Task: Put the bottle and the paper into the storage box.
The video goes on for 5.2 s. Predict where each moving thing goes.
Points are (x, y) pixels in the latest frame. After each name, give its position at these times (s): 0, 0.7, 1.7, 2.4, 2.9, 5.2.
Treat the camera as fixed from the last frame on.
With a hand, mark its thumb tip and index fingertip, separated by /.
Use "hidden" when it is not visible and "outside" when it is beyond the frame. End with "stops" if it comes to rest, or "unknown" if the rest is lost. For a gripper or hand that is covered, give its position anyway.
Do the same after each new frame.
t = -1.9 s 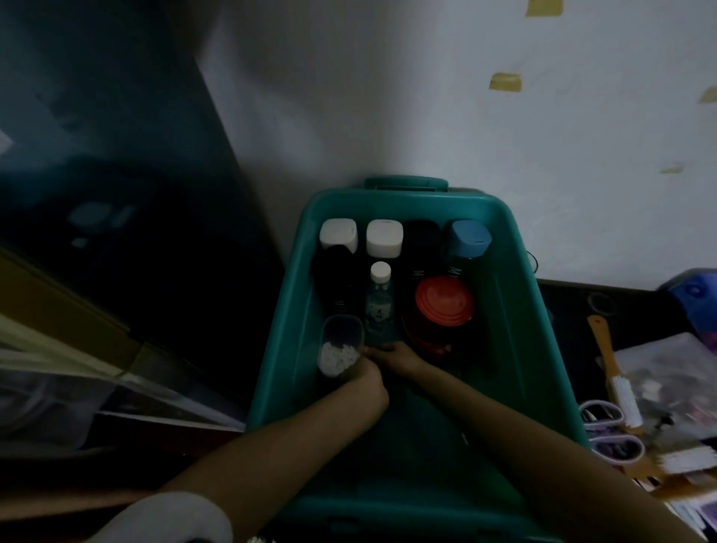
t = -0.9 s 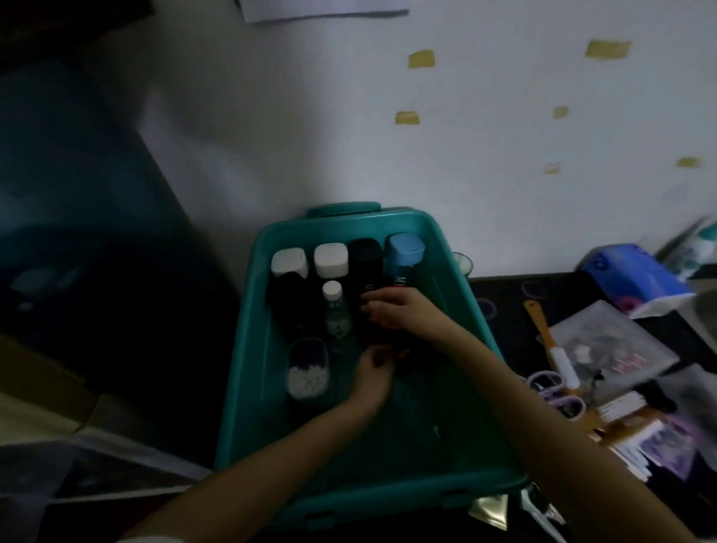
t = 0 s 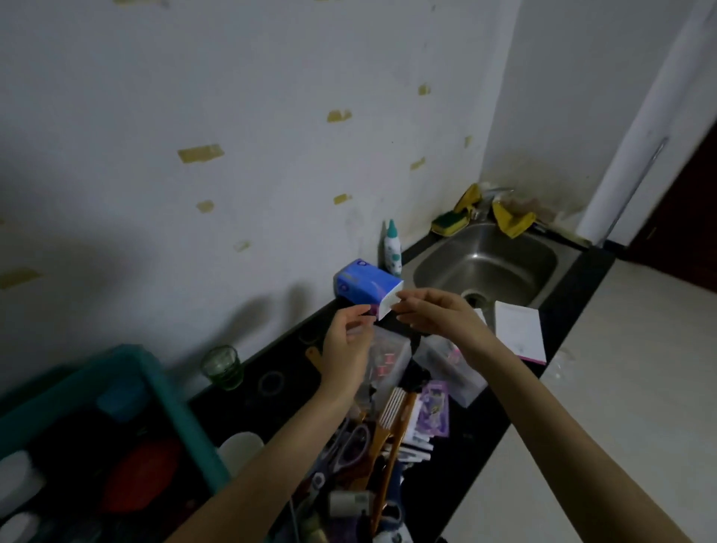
white bottle with teal dots and nozzle: (392, 250) (392, 250) (392, 243) (415, 225) (448, 226) outside
left hand: (372, 319)/(371, 305) (428, 263)/(418, 253) (388, 280)/(385, 265) (409, 262)/(381, 245) (446, 220)/(430, 214) outside/(83, 474)
right hand: (408, 298)/(396, 295) (476, 243)/(466, 241) (384, 254)/(396, 239) (416, 223)/(416, 216) (457, 211)/(441, 213) (77, 447)/(63, 427)

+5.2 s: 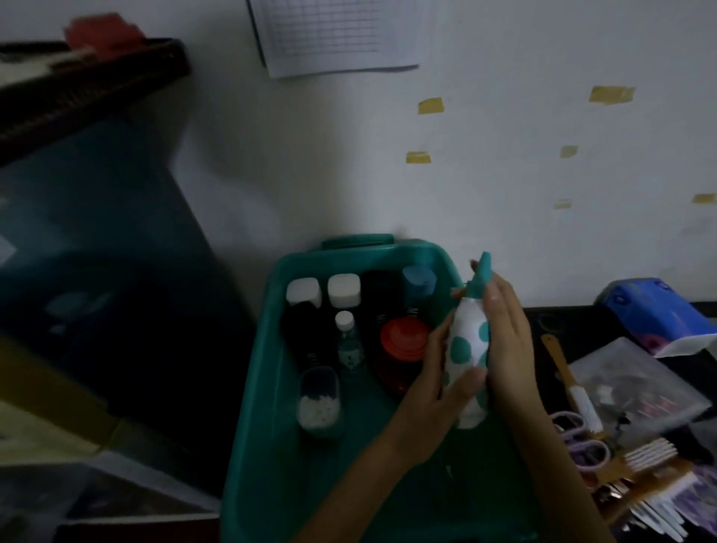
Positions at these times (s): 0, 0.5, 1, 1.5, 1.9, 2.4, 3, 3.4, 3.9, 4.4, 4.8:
white bottle with teal dots and nozzle: (468, 353) (395, 348) (386, 373) (380, 378) (371, 379) (356, 384) (353, 376) (353, 373) stops
left hand: (485, 366)/(459, 310) (406, 366)/(389, 325) (397, 406)/(377, 347) (382, 405)/(368, 345) (384, 451)/(379, 448) (377, 438)/(373, 430) (381, 421)/(370, 396) (379, 412)/(369, 388) (380, 414)/(372, 389) (395, 396)/(393, 383) (478, 411)/(475, 395)
right hand: (486, 288)/(471, 270) (387, 294)/(394, 317) (376, 322)/(379, 343) (364, 350)/(389, 356) (360, 361)/(378, 349) (352, 375)/(360, 357) (351, 367)/(352, 345) (353, 367)/(356, 343) (372, 363)/(366, 348) (404, 346)/(394, 339) (489, 369)/(485, 362)

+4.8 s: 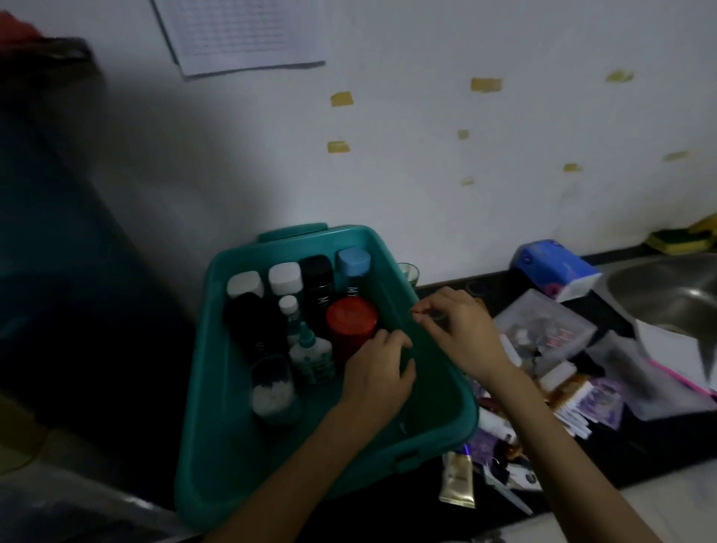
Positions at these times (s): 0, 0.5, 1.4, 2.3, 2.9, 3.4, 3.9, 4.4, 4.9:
left hand: (413, 353)/(410, 341) (433, 346)/(428, 324) (554, 452)/(561, 433) (573, 421)/(572, 398) (556, 402)/(554, 378) (633, 356)/(636, 338) (673, 378)/(687, 356) (653, 370)/(663, 365) (666, 369)/(672, 368)
right hand: (418, 315)/(415, 311) (441, 329)/(436, 323) (596, 405)/(587, 402) (622, 389)/(615, 388) (602, 362)/(593, 362) (684, 373)/(679, 372) (704, 401)/(696, 397) (692, 387)/(680, 386) (691, 377)/(675, 379)

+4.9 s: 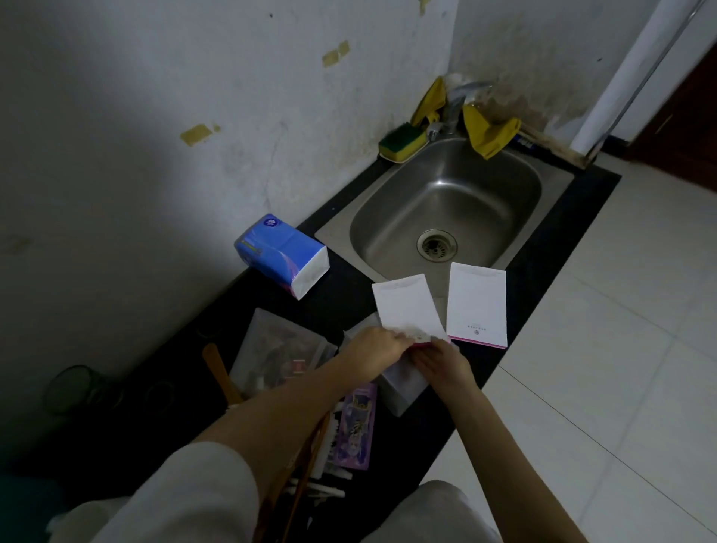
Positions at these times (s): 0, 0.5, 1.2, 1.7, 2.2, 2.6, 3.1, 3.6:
white paper pad with pink edge: (410, 310) (402, 320) (383, 326) (212, 414) outside outside outside outside
left hand: (401, 345)/(410, 333) (395, 362)/(399, 330) (341, 311)/(343, 302) (148, 403)/(163, 399) outside outside outside outside
right hand: (424, 339)/(418, 338) (411, 330)/(418, 326) (410, 329)/(404, 321) (237, 404)/(233, 367) outside outside outside outside

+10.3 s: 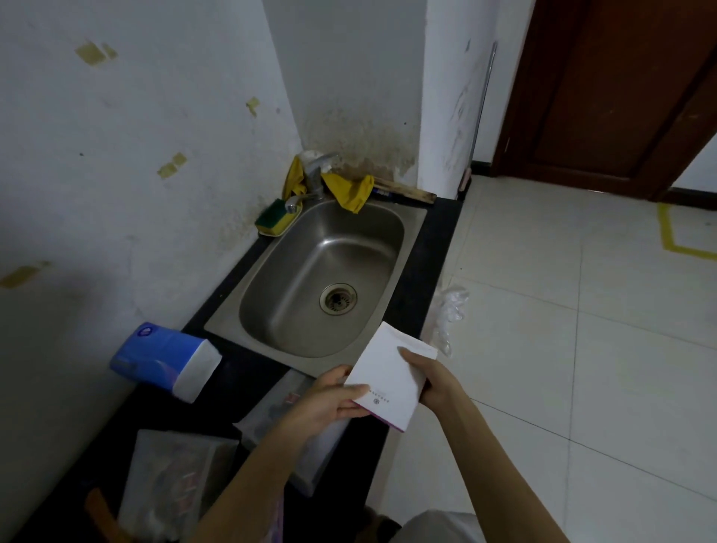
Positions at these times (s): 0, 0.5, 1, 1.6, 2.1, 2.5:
white paper pad with pink edge: (391, 375) (366, 355) (329, 353) (106, 468) outside outside
left hand: (370, 389)/(369, 375) (334, 335)/(340, 340) (297, 368)/(298, 348) (28, 538)/(16, 504) outside unknown
right hand: (397, 354)/(397, 353) (393, 358)/(391, 351) (356, 354)/(353, 344) (138, 465)/(131, 435) outside outside

